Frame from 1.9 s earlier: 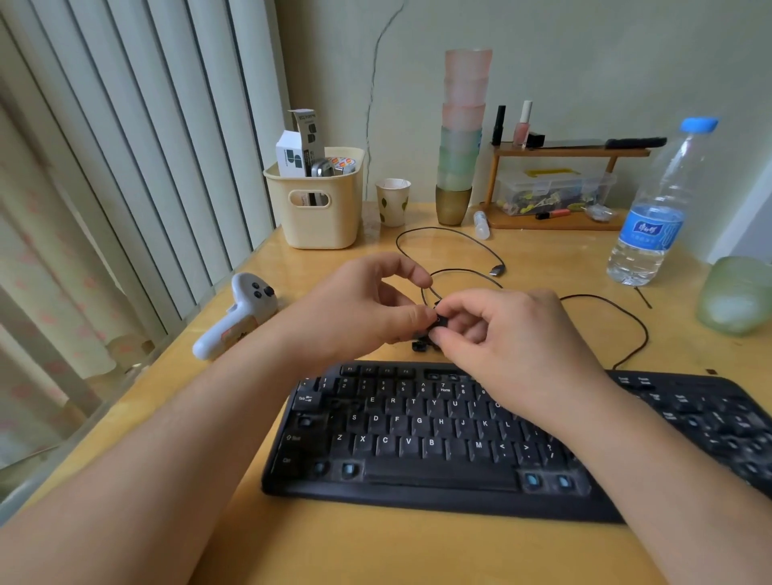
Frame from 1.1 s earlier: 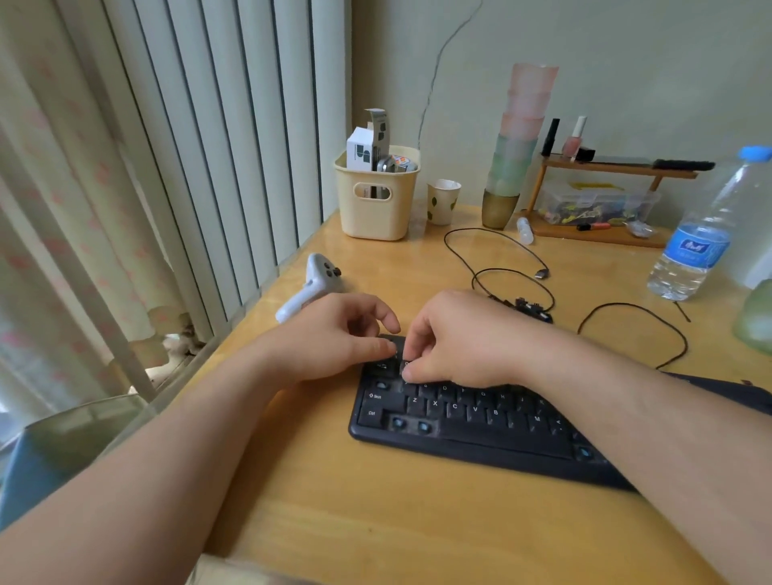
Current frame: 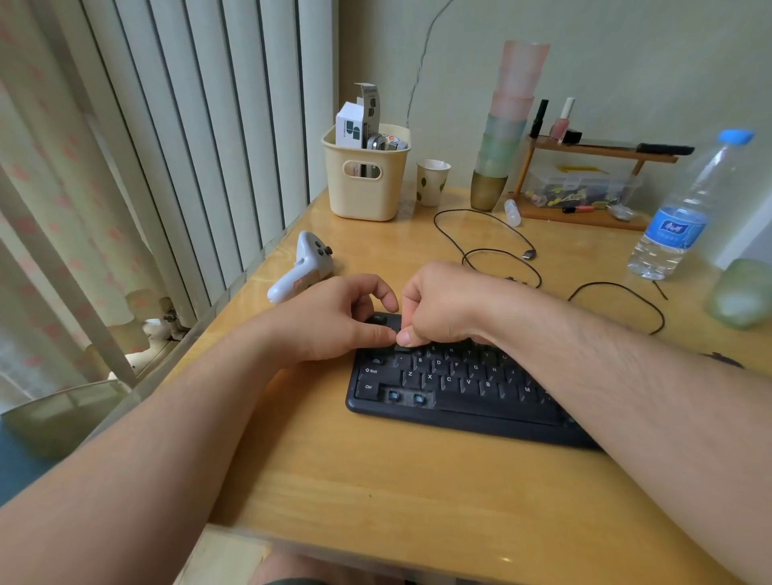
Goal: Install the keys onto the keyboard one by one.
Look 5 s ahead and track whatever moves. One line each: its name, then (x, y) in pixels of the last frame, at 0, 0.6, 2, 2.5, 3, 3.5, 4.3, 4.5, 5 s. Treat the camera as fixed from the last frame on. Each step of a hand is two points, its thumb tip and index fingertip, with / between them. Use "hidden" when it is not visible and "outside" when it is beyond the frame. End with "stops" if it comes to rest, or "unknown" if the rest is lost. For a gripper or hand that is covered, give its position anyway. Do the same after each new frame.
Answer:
left hand: (399, 333)/(394, 311) (399, 322)/(391, 304) (386, 325)/(396, 296) (388, 330)/(399, 299) (382, 336)/(396, 292) (382, 345)/(398, 296) stops
right hand: (395, 339)/(405, 332) (420, 296)/(434, 294) (406, 329)/(390, 332) (398, 347)/(383, 349) (394, 328)/(398, 333) (393, 335)/(394, 345) (393, 341)/(397, 339) (399, 337)/(396, 344) (392, 341)/(403, 331)

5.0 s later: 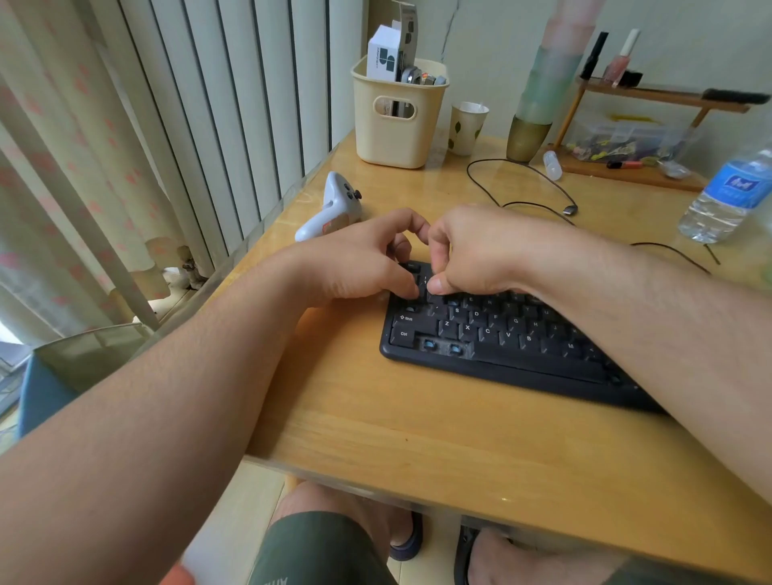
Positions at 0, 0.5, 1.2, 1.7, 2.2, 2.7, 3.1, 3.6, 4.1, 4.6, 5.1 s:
black function keycap: hidden hidden hidden hidden (560, 227) (553, 227) (549, 232) (613, 274) (642, 273) (612, 274) (579, 293)
left hand: (419, 295)/(435, 245) (416, 286)/(432, 245) (447, 288)/(450, 242) (485, 236)/(479, 232) (559, 243)/(557, 220) (542, 238)/(550, 223) (541, 238)/(540, 232) (480, 257)/(491, 259) (495, 262)/(500, 267) stops
right hand: (426, 290)/(440, 280) (431, 278)/(458, 262) (543, 234)/(544, 230) (529, 265)/(533, 265) (566, 238)/(534, 229) (552, 237)/(537, 225) (545, 240)/(543, 231) (611, 282)/(614, 277) (637, 279)/(641, 274) (609, 280)/(615, 277) (574, 295)/(585, 296)

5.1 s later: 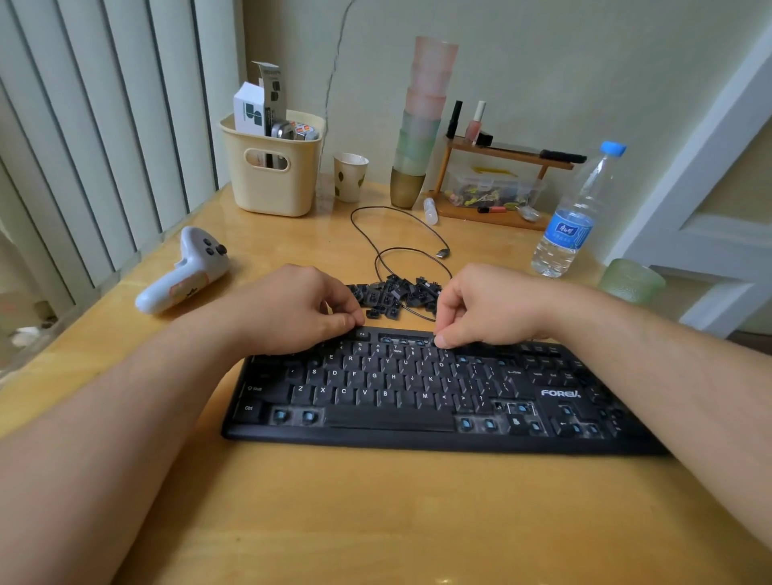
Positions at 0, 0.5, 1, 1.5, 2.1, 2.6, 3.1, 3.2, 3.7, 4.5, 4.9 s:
black function keycap: (435, 339) (458, 339) (460, 345) (460, 344) (460, 344) hidden hidden hidden hidden hidden hidden
black W keycap: hidden hidden hidden hidden hidden hidden (369, 276) (374, 276) (384, 272) (386, 290) (370, 292)
left hand: (357, 317)/(363, 321) (356, 314)/(365, 319) (356, 316)/(364, 321) (356, 316)/(363, 320) (333, 298)/(341, 304) (324, 283)/(335, 285) (370, 298)/(369, 273) (378, 293)/(376, 271) (369, 270)/(383, 264) (369, 291)/(378, 281) (361, 303)/(370, 263)
right hand: (434, 340)/(442, 341) (457, 344)/(462, 343) (457, 348)/(467, 346) (461, 334)/(471, 330) (407, 305)/(411, 305) (350, 297)/(346, 287) (371, 273)/(369, 264) (379, 278)/(376, 268) (392, 281)/(377, 254) (365, 308)/(390, 288) (374, 305)/(362, 281)

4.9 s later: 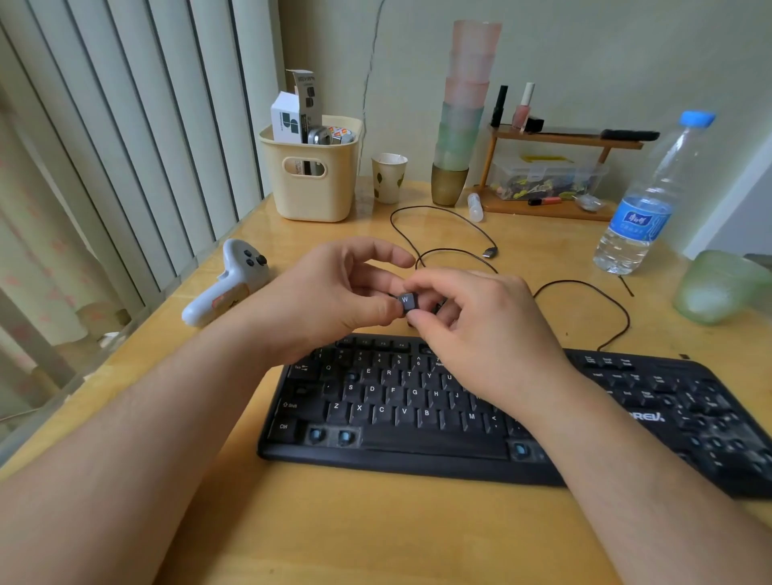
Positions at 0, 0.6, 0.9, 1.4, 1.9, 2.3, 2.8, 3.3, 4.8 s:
black W keycap: (408, 302) (400, 323) (396, 310) (353, 372) (355, 372) (353, 372) stops
left hand: (399, 313)/(407, 269) (385, 335)/(409, 263) (367, 327)/(392, 253) (348, 283)/(363, 252) (352, 291)/(367, 256) (355, 292)/(369, 258) (355, 296)/(371, 261) (351, 292)/(366, 260) (385, 317)/(391, 317)
right hand: (413, 315)/(398, 290) (393, 326)/(398, 321) (386, 316)/(392, 309) (345, 379)/(349, 373) (346, 373)/(351, 369) (348, 376)/(351, 376) (346, 367)/(348, 370) (345, 368)/(360, 352) (409, 312)/(412, 315)

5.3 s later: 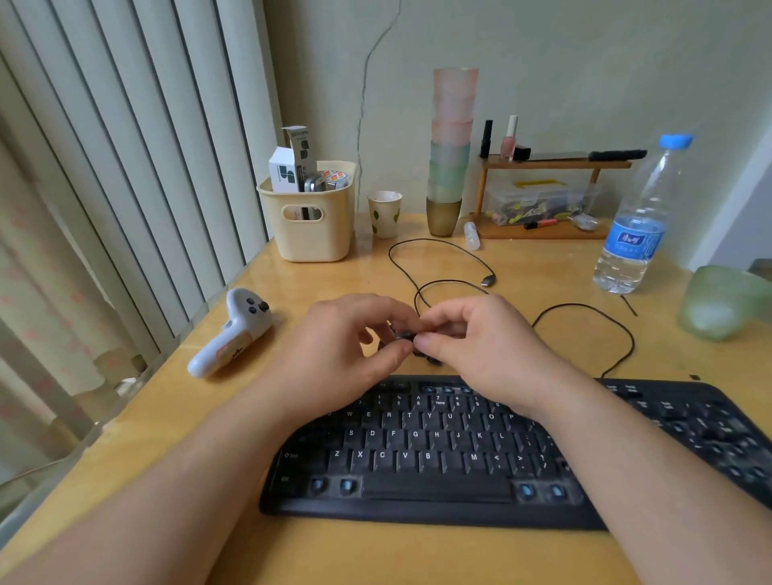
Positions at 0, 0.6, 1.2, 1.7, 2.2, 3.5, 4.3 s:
black function keycap: (410, 339) (416, 313) (414, 327) (431, 356) (426, 388) stops
left hand: (408, 348)/(420, 330) (406, 330)/(405, 308) (406, 336)/(406, 323) (401, 342)/(400, 325) (376, 333)/(380, 321) (380, 334)/(385, 323) (368, 336)/(378, 337)
right hand: (412, 337)/(408, 334) (418, 323)/(415, 301) (421, 329)/(413, 319) (432, 360)/(434, 360) (430, 392)/(436, 385) (421, 381)/(425, 385) (423, 386)/(433, 371)

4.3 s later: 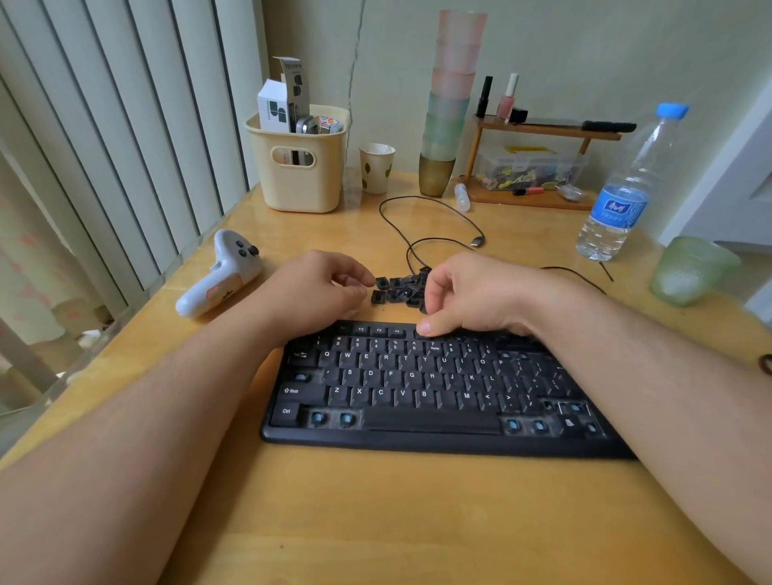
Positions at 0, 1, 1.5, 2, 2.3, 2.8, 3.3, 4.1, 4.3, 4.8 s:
left hand: (364, 285)/(374, 286) (416, 306)/(412, 290) (415, 302)/(405, 275) (409, 296)/(412, 258) (413, 286)/(415, 248) (411, 294)/(413, 253) (404, 303)/(415, 257) (397, 281)/(411, 251) (397, 286)/(411, 253) (389, 261)/(407, 251)
right hand: (418, 333)/(428, 320) (420, 278)/(423, 279) (417, 293)/(412, 274) (421, 300)/(408, 275) (420, 296)/(405, 261) (418, 304)/(416, 276) (411, 320)/(421, 302) (417, 303)/(411, 269) (417, 301)/(412, 282) (400, 303)/(403, 288)

